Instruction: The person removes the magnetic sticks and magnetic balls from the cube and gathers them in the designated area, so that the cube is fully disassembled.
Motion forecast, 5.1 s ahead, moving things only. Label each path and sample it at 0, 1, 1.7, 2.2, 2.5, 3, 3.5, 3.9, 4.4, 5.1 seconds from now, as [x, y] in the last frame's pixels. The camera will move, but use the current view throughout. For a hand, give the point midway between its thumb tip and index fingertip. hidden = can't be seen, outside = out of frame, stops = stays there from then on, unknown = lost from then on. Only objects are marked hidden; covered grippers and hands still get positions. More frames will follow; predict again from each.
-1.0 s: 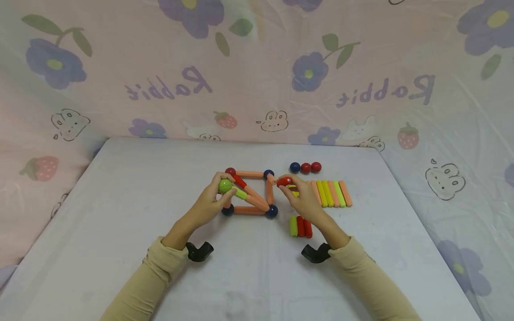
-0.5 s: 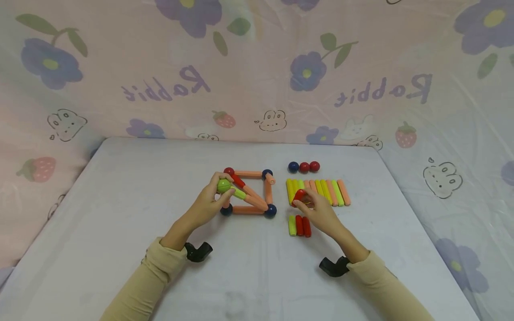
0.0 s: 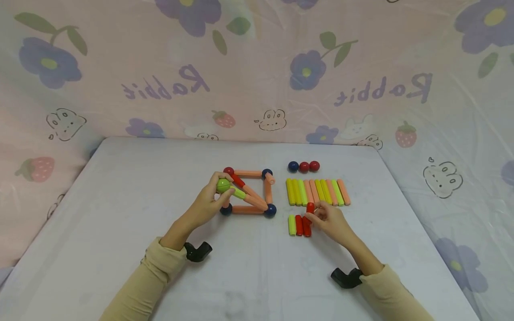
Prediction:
short red magnetic stick: [310, 210] [311, 225] stops
long pink magnetic stick: [270, 178] [270, 178] [270, 178] [270, 178] [270, 178] [270, 178] [270, 177] [272, 172] [278, 166] [308, 173]
right hand: [312, 214] [314, 227] [313, 228] [312, 220] [294, 204] [274, 182] [270, 177] [268, 174] [274, 169] [303, 179]

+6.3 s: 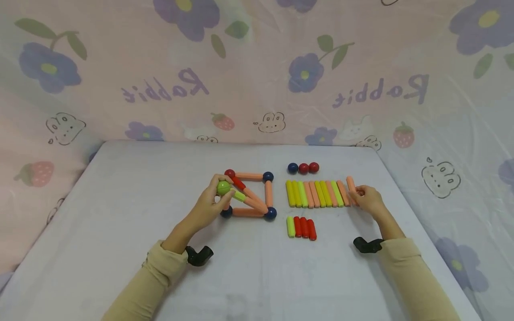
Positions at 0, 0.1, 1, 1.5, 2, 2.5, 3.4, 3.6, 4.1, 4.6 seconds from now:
green magnetic ball: [223, 188] [223, 188] [223, 188] [223, 188] [223, 188] [224, 190] [225, 190] [231, 185] [255, 185] [294, 173]
left hand: [235, 189] [235, 189] [231, 188] [231, 196] [235, 198] [233, 198] [232, 197] [234, 196] [234, 198] [231, 209]
right hand: [356, 192] [356, 194] [347, 190] [304, 190] [250, 193] [226, 192] [228, 191] [232, 187] [256, 186] [295, 174]

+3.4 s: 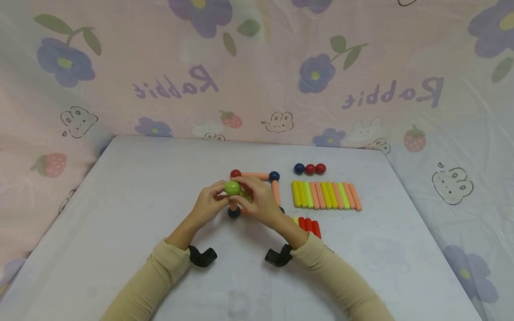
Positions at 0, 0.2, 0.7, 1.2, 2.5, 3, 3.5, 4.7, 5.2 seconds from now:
green magnetic ball: [232, 188] [238, 183] [261, 184] [301, 173] [333, 168] stops
left hand: [238, 195] [240, 194] [240, 196] [237, 207] [235, 213] stops
right hand: [234, 189] [238, 186] [262, 185] [302, 174] [336, 168] [335, 168] [337, 167] [289, 189] [256, 200]

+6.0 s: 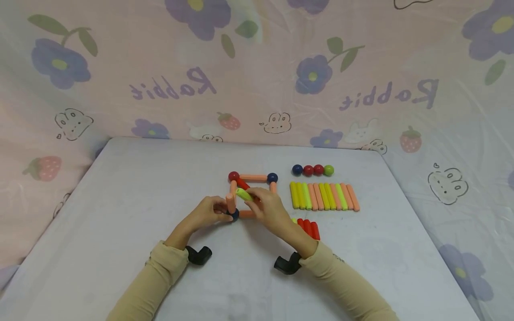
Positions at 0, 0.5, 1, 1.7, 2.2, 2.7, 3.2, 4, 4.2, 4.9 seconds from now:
short lime green magnetic stick: [244, 194] [249, 191] [255, 191] [288, 215] [311, 220] [321, 227] [322, 229] hidden hidden [323, 231]
right hand: [246, 199] [249, 197] [254, 196] [290, 221] [314, 226] [326, 231] [325, 234] [306, 219] [293, 216] [270, 213]

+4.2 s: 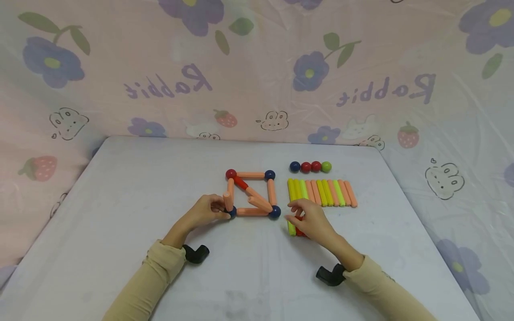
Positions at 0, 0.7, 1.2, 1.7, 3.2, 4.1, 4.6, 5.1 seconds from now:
long pink magnetic stick: [260, 204] [260, 204] [260, 203] [267, 200] [308, 186] [357, 182] [359, 190] [357, 192]
right hand: [290, 213] [267, 210] [267, 210] [271, 207] [313, 199] [362, 193] [365, 200] [364, 201]

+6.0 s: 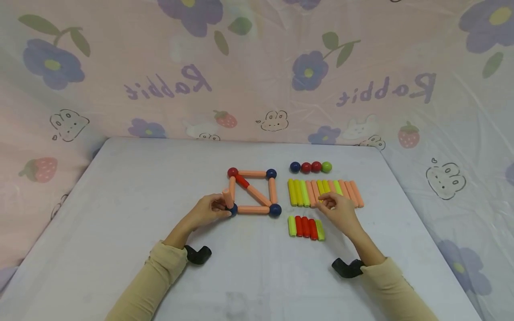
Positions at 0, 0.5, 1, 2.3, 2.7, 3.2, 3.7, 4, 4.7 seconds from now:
long pink magnetic stick: [228, 199] [228, 199] [228, 199] [237, 190] [249, 196] [278, 190] [308, 184] [326, 184] [354, 184]
right hand: [320, 203] [276, 212] [239, 210] [235, 200] [248, 203] [275, 200] [308, 196] [328, 195] [359, 192]

